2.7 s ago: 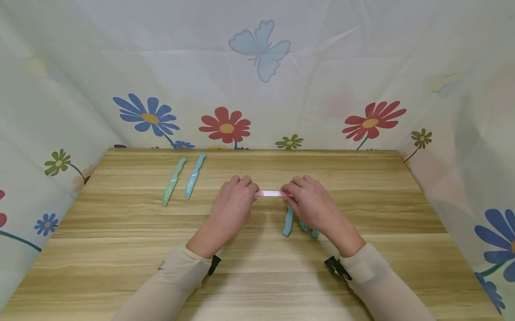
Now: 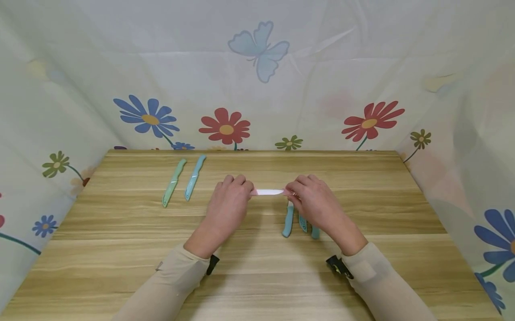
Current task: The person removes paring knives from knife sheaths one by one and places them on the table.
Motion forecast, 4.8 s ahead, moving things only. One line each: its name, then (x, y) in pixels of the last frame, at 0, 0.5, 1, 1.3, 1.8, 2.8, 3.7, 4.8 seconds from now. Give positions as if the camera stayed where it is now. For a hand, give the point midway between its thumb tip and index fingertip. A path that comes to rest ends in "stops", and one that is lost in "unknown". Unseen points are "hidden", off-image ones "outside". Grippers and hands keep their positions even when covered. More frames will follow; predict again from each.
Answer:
pink-handled paring knife: (255, 192) (253, 191) (254, 194) (254, 193) (254, 193) (265, 197) (270, 191) (268, 201)
pink knife sheath: (288, 193) (290, 191) (293, 188) (293, 186) (290, 185) (279, 212) (278, 219) (277, 217)
left hand: (250, 191) (247, 192) (247, 192) (246, 191) (247, 191) (254, 197) (261, 200) (259, 204)
right hand: (280, 194) (282, 191) (284, 190) (284, 187) (280, 182) (273, 201) (273, 215) (273, 202)

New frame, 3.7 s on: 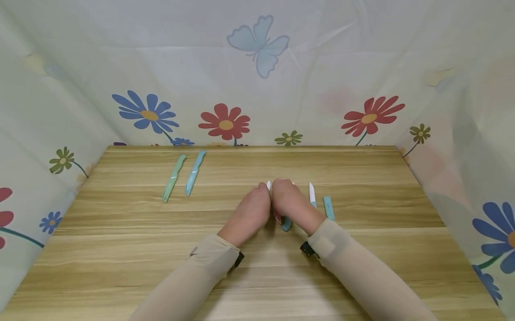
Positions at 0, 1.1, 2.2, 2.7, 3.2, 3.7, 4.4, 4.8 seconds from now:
pink-handled paring knife: (269, 188) (267, 198) (261, 212) stops
blue-handled paring knife: (196, 166) (196, 166) (196, 166) hidden hidden hidden hidden (206, 178)
blue knife sheath: (190, 183) (190, 183) (190, 183) hidden hidden hidden (199, 190) (209, 189)
left hand: (260, 195) (259, 200) (240, 179) (215, 164) (200, 157) (198, 154) (199, 157) (199, 161)
right hand: (273, 210) (272, 198) (264, 192) (254, 196) (247, 197) (246, 197) (240, 191) (232, 190)

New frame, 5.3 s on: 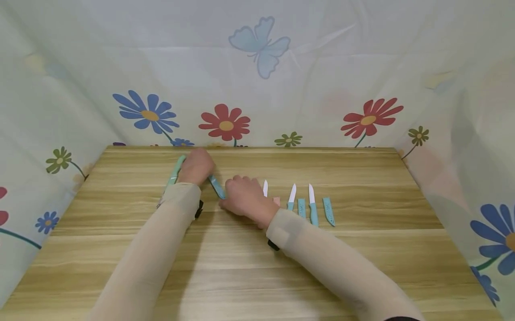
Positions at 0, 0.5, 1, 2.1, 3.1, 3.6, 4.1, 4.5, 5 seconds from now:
blue-handled paring knife: (212, 179) (215, 181) (218, 176) (233, 168) (248, 178) (255, 182) (258, 185) stops
blue knife sheath: (220, 193) (222, 189) (226, 185) (247, 180) (267, 185) (275, 186) stops
left hand: (202, 167) (205, 169) (207, 166) (218, 155) (230, 168) (237, 176) (239, 181) (241, 182) (239, 172)
right hand: (223, 200) (224, 196) (228, 194) (248, 190) (266, 188) (274, 188) (278, 187) stops

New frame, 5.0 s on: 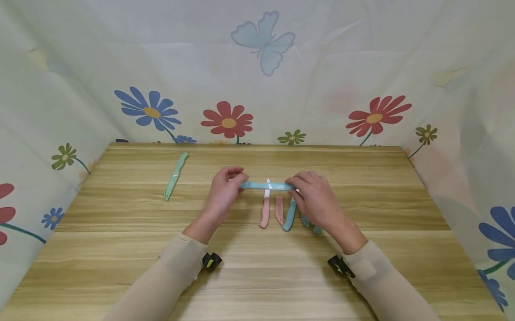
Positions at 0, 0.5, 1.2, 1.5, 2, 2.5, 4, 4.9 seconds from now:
blue-handled paring knife: (260, 185) (262, 186) (262, 188) (261, 188) (262, 188) (263, 188) (269, 199) (269, 199)
blue knife sheath: (282, 186) (282, 187) (280, 188) (280, 188) (280, 188) (280, 189) (281, 200) (281, 199)
left hand: (241, 171) (252, 176) (258, 187) (257, 189) (255, 189) (255, 189) (261, 200) (261, 201)
right hand: (282, 188) (281, 188) (280, 189) (279, 189) (279, 189) (279, 190) (272, 198) (273, 199)

